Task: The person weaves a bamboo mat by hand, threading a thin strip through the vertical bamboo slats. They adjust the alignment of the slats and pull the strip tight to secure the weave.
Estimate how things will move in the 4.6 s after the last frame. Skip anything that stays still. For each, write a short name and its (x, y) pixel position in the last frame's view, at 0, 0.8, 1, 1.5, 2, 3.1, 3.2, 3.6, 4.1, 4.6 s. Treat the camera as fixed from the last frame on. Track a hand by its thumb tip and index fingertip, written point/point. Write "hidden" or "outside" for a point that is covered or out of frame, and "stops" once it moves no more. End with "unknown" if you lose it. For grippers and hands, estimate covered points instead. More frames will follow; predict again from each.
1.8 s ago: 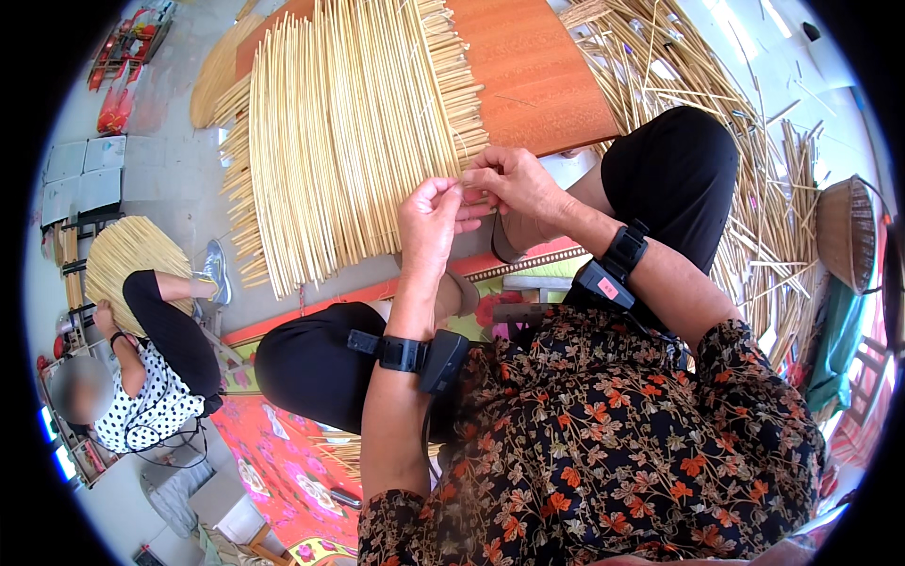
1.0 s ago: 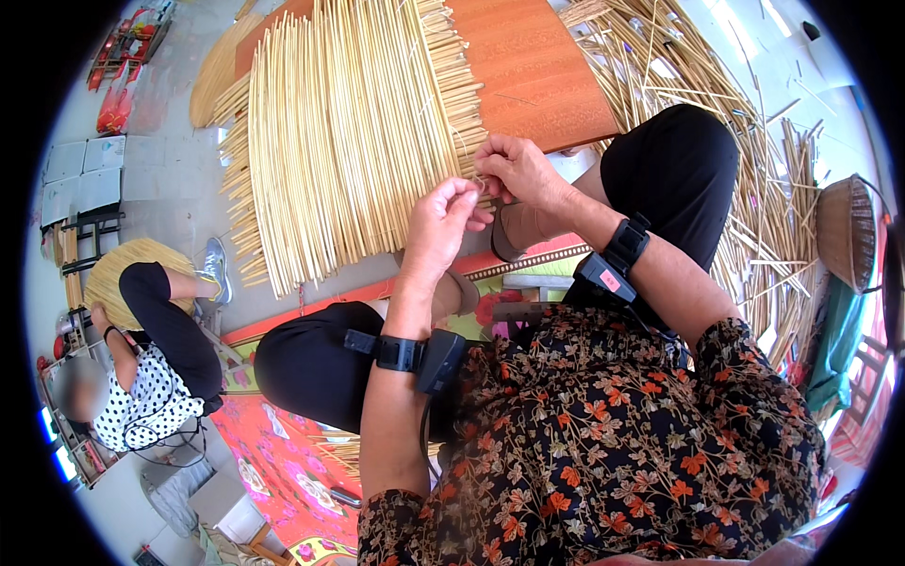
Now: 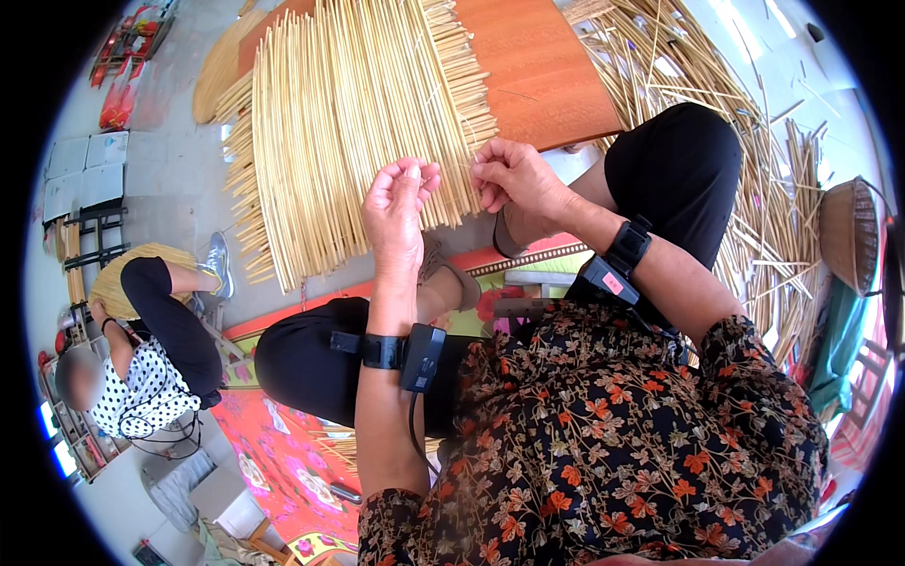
thin metal needle: (474, 160) (491, 169) (495, 171) (507, 177) (510, 183) hidden hidden hidden hidden hidden
left hand: (414, 168)/(419, 161) (464, 225)/(468, 193) (462, 223)/(465, 193) (449, 205)/(439, 184) (485, 224)/(483, 217) (485, 180)/(468, 135) (485, 181)/(469, 135) (489, 190)/(464, 135) (314, 201)/(290, 159) (288, 361)/(282, 352)
right hand: (475, 171)/(474, 175) (483, 164)/(484, 170) (491, 162)/(492, 168) (517, 154)/(516, 162) (524, 159)/(521, 167) (500, 177)/(503, 174) (497, 180)/(500, 176) (531, 163)/(538, 155) (531, 98)/(543, 94) (537, 67)/(541, 69)

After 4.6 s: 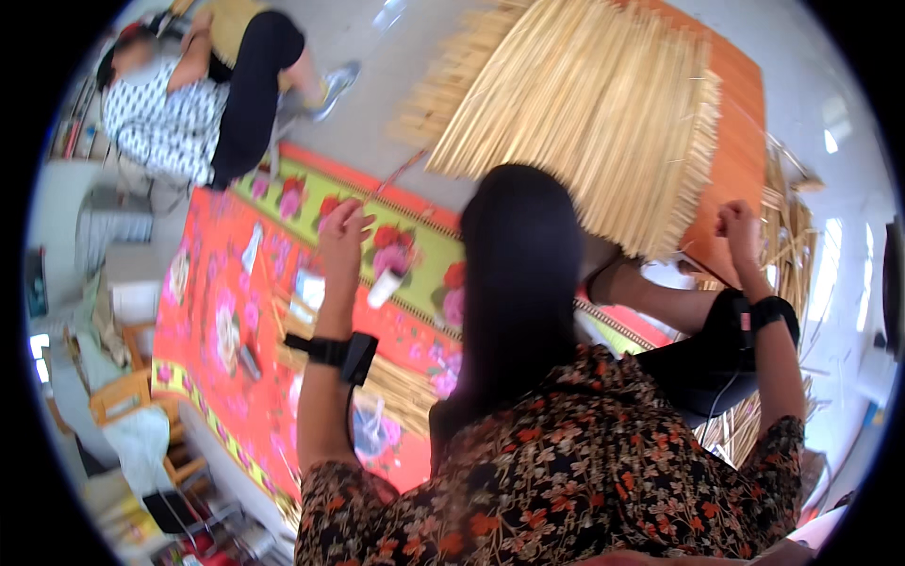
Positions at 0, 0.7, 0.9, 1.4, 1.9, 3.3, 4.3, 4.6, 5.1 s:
white thread ball on a stick: hidden hidden (445, 316) (421, 265) (574, 177) (709, 140) (639, 138) (643, 157) (648, 133)
thin metal needle: hidden hidden hidden (704, 132) (700, 162) hidden hidden hidden hidden
left hand: (358, 216)/(357, 204) (419, 300)/(416, 300) (452, 323)/(438, 322) (418, 275)/(426, 265) (571, 192)/(587, 162) (714, 154)/(710, 141) (656, 141)/(650, 95) (662, 156)/(653, 114) (664, 125)/(658, 93)
right hand: (721, 205)/(721, 209) (709, 162)/(705, 165) (700, 163)/(697, 167) (704, 152)/(697, 147) (684, 173)/(681, 173) (732, 162)/(730, 156) (727, 159)/(722, 164) (724, 166)/(718, 168) (712, 154)/(706, 157)

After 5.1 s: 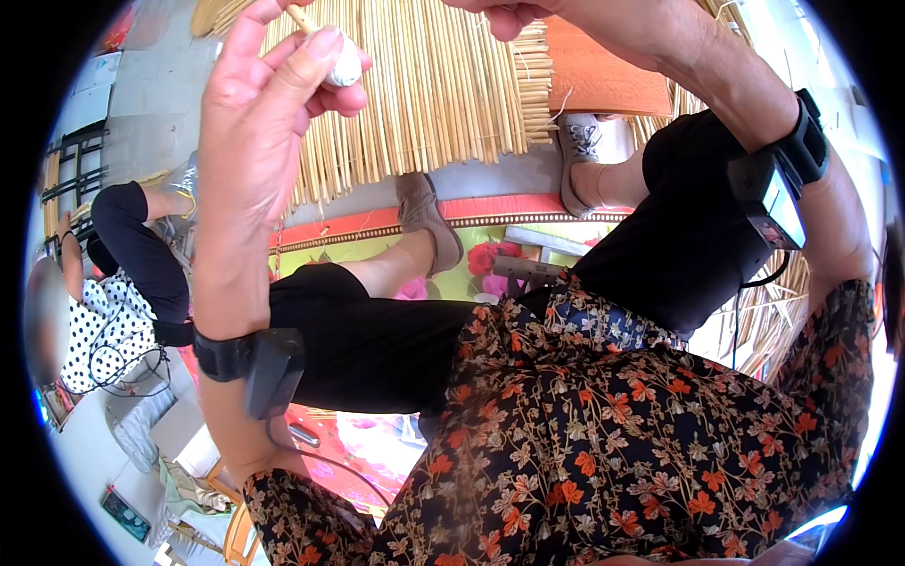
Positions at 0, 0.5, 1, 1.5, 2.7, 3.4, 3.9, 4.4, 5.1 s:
woven bamboo slat mat: (403, 64) (403, 64) (403, 64) (403, 64) (403, 64) (403, 64) (374, 18) (353, 37) (380, 24)
white thread ball on a stick: (337, 58) (301, 57) (259, 256) (374, 291) (282, 256) (262, 171) (238, 192) (198, 175) hidden
thin metal needle: hidden hidden hidden hidden (582, 91) (582, 92) hidden hidden (469, 184)
left hand: (326, 39)/outside (267, 50)/(287, 0) (244, 257)/(236, 230) (362, 288)/(354, 276) (265, 242)/(268, 226) (248, 175)/(248, 174) (233, 171)/(241, 170) (203, 151)/(217, 147) (298, 116)/(308, 100)
right hand: outside/(450, 1) outside outside outside (551, 160)/(552, 158) (551, 112)/(554, 113) (539, 119)/(544, 123) (557, 138)/(558, 138) (473, 198)/(473, 200)

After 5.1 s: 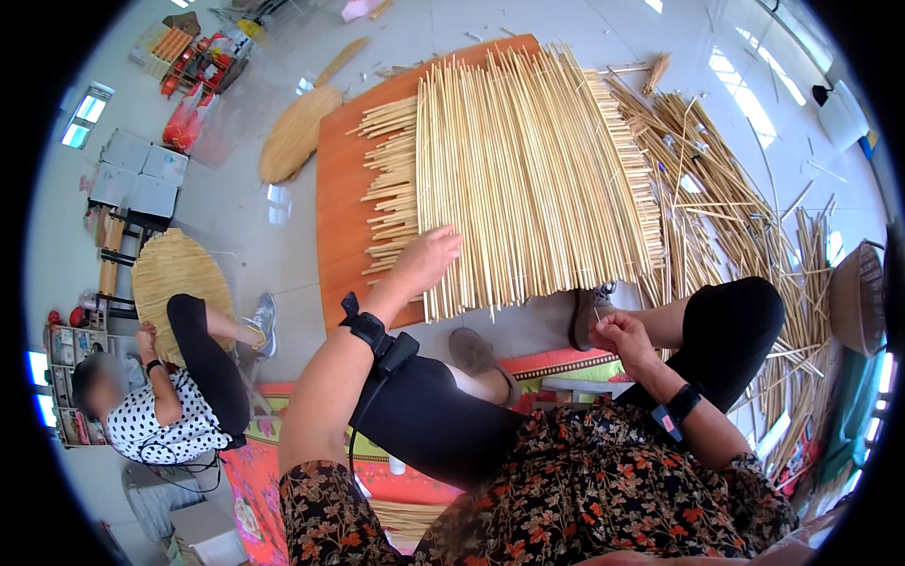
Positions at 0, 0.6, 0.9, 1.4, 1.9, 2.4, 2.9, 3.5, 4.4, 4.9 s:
woven bamboo slat mat: (516, 181) (512, 173) (511, 189) (512, 197) (507, 194) (502, 180) (492, 180) (509, 196) (544, 212) (620, 235)
white thread ball on a stick: hidden hidden hidden (480, 275) (477, 285) hidden hidden (365, 287) (383, 263) hidden
left hand: (452, 252)/(456, 241) (521, 271)/(545, 255) (530, 273)/(546, 262) (485, 295)/(475, 284) (480, 287)/(470, 281) (363, 230)/(362, 234) (344, 250)/(346, 254) (373, 258)/(374, 269) (387, 232)/(388, 244) (452, 197)/(452, 208)
right hand: (600, 325)/(600, 327) (596, 324)/(596, 327) (598, 322)/(597, 326) (593, 328)/(592, 333) (588, 316)/(585, 315) (588, 292)/(586, 292) (602, 267)/(600, 268) (625, 256)/(626, 257) (644, 308)/(637, 312) (694, 385)/(686, 384)

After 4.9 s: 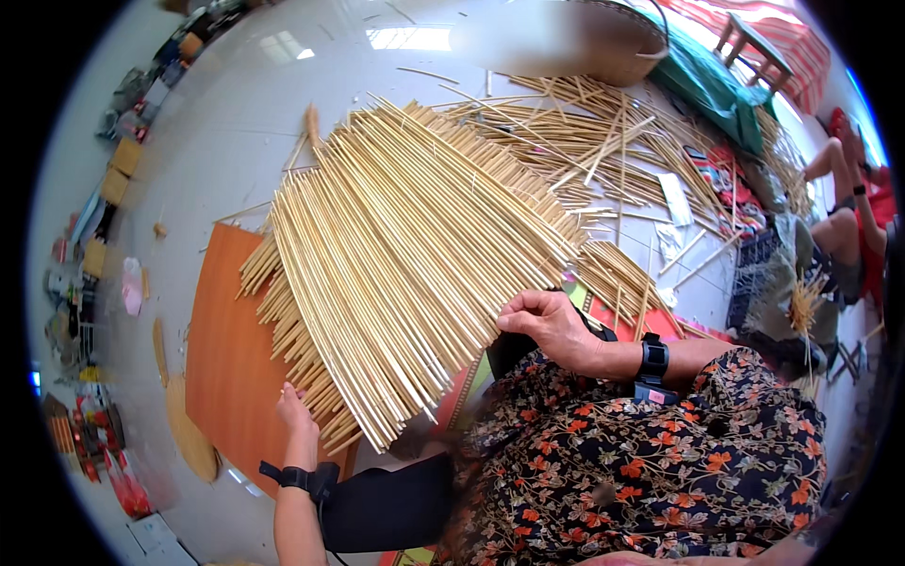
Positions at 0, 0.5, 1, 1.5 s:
woven bamboo slat mat: (403, 262) (422, 231) (415, 241) (408, 239)
thin metal needle: hidden (529, 347) (585, 187) hidden
left hand: (282, 386)/(292, 389) (251, 329)/(257, 332) (246, 331)/(254, 336) (234, 329)/(243, 334)
right hand: (501, 325)/(499, 328) (545, 362)/(544, 364) (596, 204)/(598, 210) (589, 224)/(593, 221)

